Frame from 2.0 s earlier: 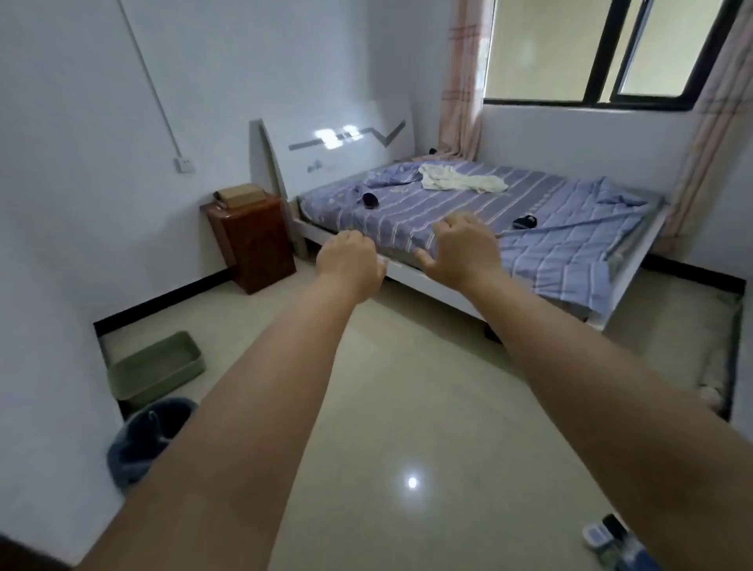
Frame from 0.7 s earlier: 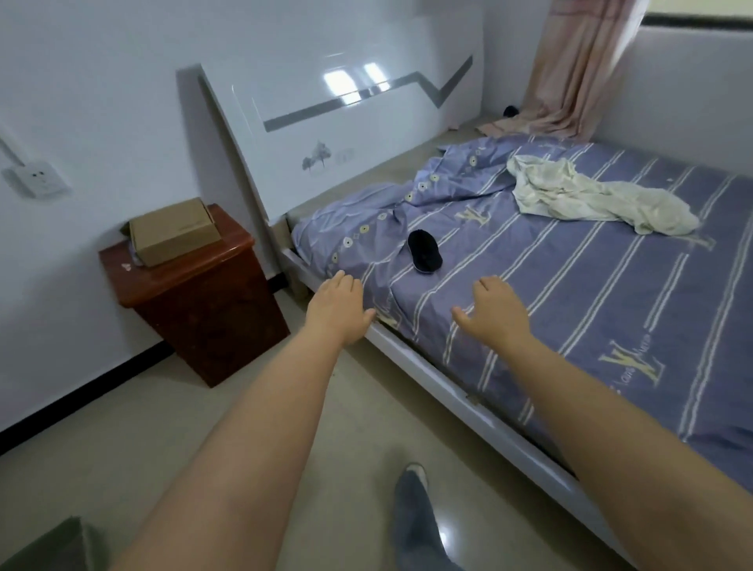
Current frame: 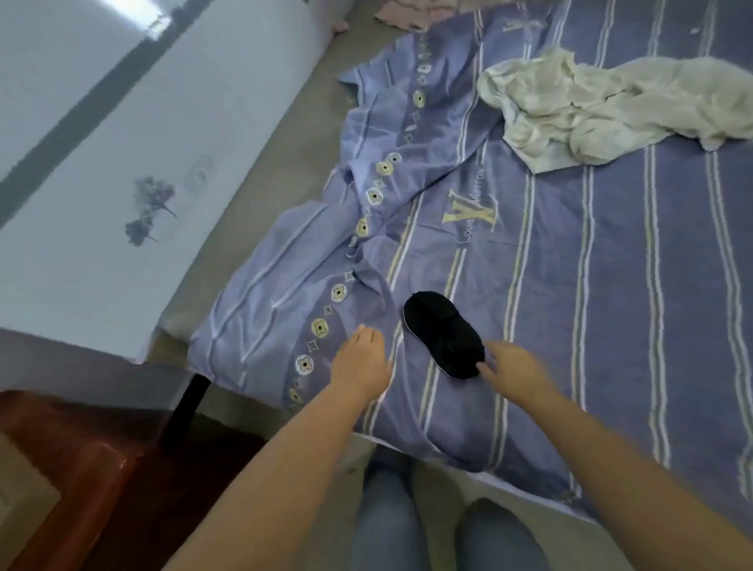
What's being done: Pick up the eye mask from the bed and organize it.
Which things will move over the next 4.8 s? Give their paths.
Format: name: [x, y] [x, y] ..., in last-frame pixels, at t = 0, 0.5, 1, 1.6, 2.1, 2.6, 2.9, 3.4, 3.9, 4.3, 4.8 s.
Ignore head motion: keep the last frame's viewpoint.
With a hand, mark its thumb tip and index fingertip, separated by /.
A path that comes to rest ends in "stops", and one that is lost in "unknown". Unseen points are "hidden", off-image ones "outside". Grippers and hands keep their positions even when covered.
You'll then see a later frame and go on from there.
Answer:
pink and black eye mask: [444, 334] [445, 331] [457, 300] [452, 293] [474, 321] [476, 325] [464, 262] outside outside outside outside
left hand: [386, 355]/[375, 334] [419, 320]/[414, 323] [442, 291]/[440, 287] [433, 290]/[435, 273] [468, 318]/[452, 312] [456, 315]/[457, 318] [443, 254]/[460, 252] [451, 10]/[455, 14] outside outside outside
right hand: [479, 362]/[484, 343] [467, 342]/[465, 337] [483, 291]/[484, 274] [498, 296]/[499, 296] [501, 289]/[503, 290] [517, 309]/[515, 305] [544, 256]/[548, 248] outside outside outside [557, 20]/[556, 16]

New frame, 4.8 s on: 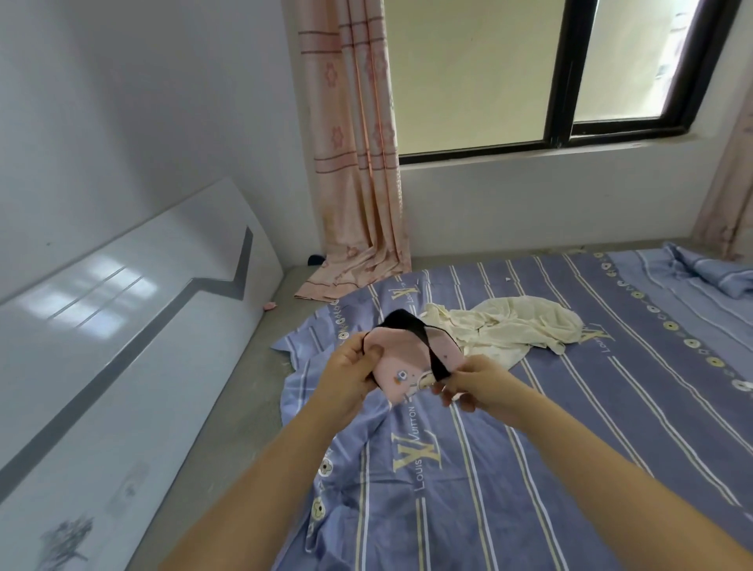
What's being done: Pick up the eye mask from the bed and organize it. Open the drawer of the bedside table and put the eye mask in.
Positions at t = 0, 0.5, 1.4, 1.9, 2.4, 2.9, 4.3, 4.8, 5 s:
pink and black eye mask: [408, 357] [423, 359] [407, 384] [402, 394] [383, 497] outside hidden hidden hidden
left hand: [373, 345]/[389, 337] [402, 368]/[407, 340] [387, 342]/[396, 352] [368, 367]/[378, 369] [363, 517]/[360, 478] outside unknown
right hand: [433, 379]/[433, 389] [449, 340]/[448, 343] [442, 386]/[452, 390] [411, 374]/[401, 373] [394, 472]/[387, 481] outside outside outside outside

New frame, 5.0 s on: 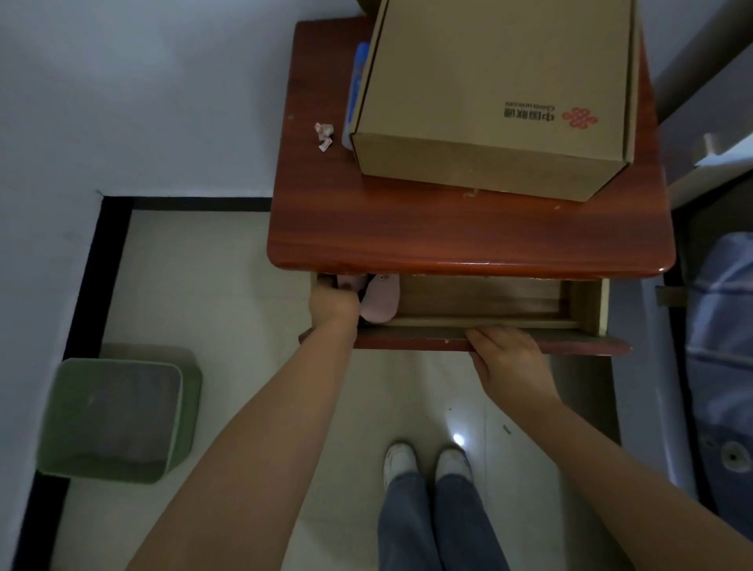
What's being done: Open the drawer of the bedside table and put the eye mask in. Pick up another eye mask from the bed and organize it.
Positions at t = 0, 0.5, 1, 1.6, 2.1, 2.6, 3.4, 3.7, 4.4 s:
red-brown wooden drawer: [461, 330] [465, 333] [531, 409] hidden hidden hidden hidden hidden hidden
left hand: [341, 293]/[338, 280] [365, 361]/[369, 330] [561, 422]/[593, 378] unknown
right hand: [481, 368]/[474, 344] [480, 361]/[467, 331] [669, 482]/[713, 425] unknown

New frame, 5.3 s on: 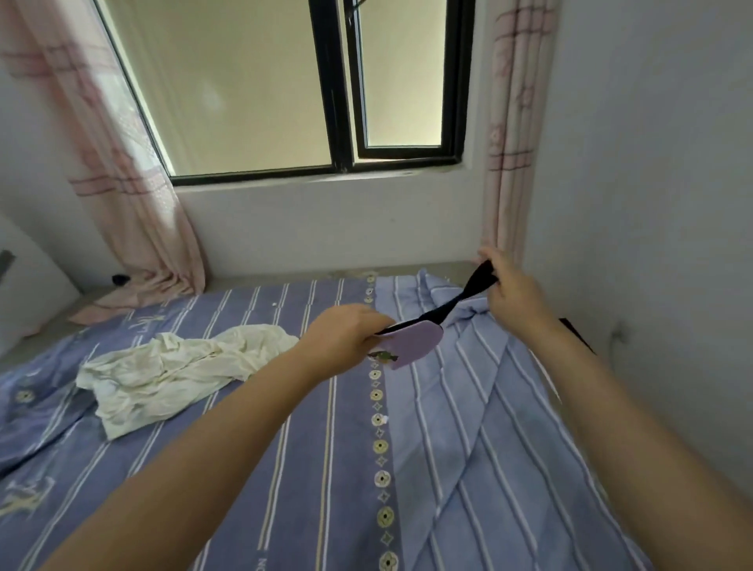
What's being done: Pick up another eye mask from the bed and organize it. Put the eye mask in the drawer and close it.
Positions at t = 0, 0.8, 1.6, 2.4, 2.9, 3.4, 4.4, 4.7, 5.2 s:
purple and black eye mask: [407, 343] [399, 336] [426, 353] [436, 384] [411, 401] [304, 447] hidden hidden hidden
left hand: [388, 329]/[388, 327] [360, 327]/[384, 315] [404, 372]/[417, 357] [388, 353]/[399, 357] [389, 368]/[392, 357] [265, 441]/[275, 435] unknown
right hand: [497, 284]/[474, 251] [471, 309]/[459, 257] [443, 352]/[443, 347] [452, 369]/[444, 367] [422, 373]/[422, 369] [327, 426]/[329, 413] unknown

